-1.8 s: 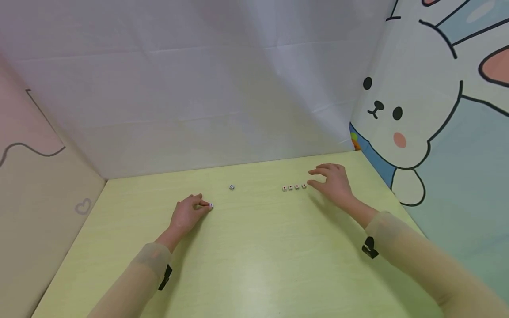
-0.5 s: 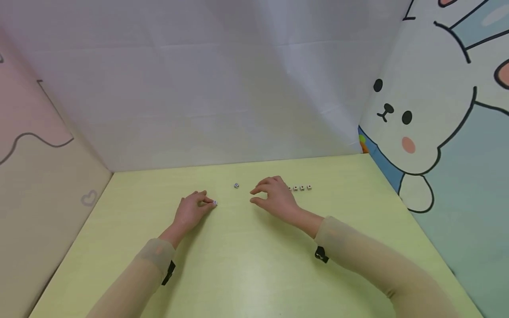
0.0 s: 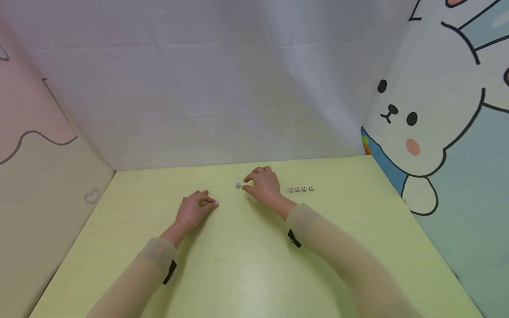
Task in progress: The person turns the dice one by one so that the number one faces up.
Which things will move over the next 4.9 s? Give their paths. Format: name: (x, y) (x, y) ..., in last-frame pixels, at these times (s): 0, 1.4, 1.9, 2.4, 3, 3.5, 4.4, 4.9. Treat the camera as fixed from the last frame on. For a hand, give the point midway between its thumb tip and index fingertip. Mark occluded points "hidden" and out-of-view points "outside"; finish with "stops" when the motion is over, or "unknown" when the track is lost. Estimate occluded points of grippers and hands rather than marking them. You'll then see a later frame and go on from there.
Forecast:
small white die: (238, 185) (238, 186) (237, 184) (239, 178) (273, 186) (285, 216) stops
right hand: (242, 186) (238, 184) (238, 183) (239, 179) (273, 189) (286, 217) stops

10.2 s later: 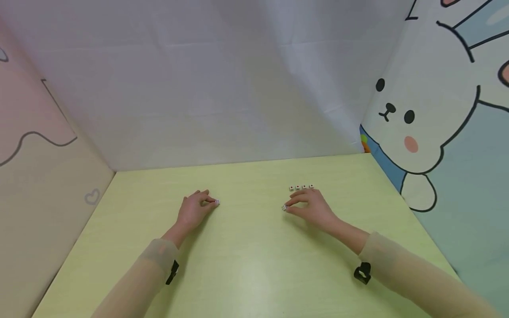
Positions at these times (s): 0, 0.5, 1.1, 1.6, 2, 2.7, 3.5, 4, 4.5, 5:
small white die: (284, 208) (287, 205) (282, 216) stops
right hand: (285, 209) (287, 206) (283, 217) (282, 219) (282, 219) (285, 219) (289, 217) (285, 219) stops

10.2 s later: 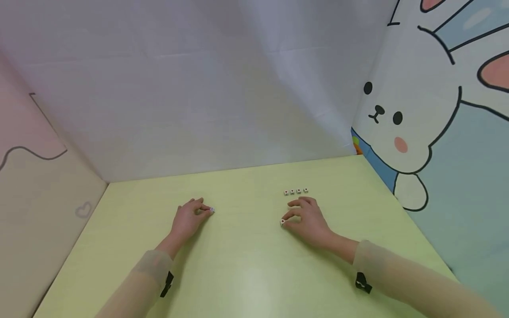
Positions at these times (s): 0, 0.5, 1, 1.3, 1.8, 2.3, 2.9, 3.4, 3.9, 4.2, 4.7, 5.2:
small white die: (282, 222) (312, 196) (315, 183) (314, 186) stops
small white die: (212, 210) (212, 210) (212, 210) (212, 210) (212, 210) (212, 210) (212, 210) (211, 208) (219, 186) (239, 197) (255, 223) (257, 228)
right hand: (283, 224) (312, 198) (317, 184) (314, 186) stops

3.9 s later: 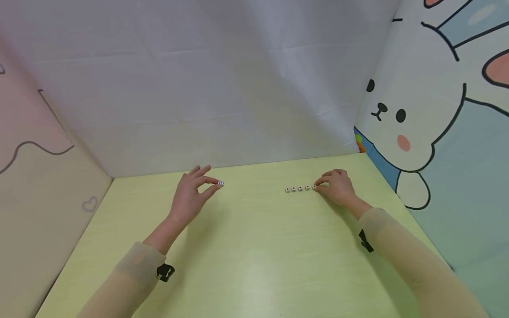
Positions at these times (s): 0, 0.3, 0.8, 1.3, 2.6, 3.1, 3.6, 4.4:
small white die: (220, 184) (240, 195) (257, 221) (258, 226) stops
left hand: (219, 187) (238, 198) (255, 222) (256, 227) stops

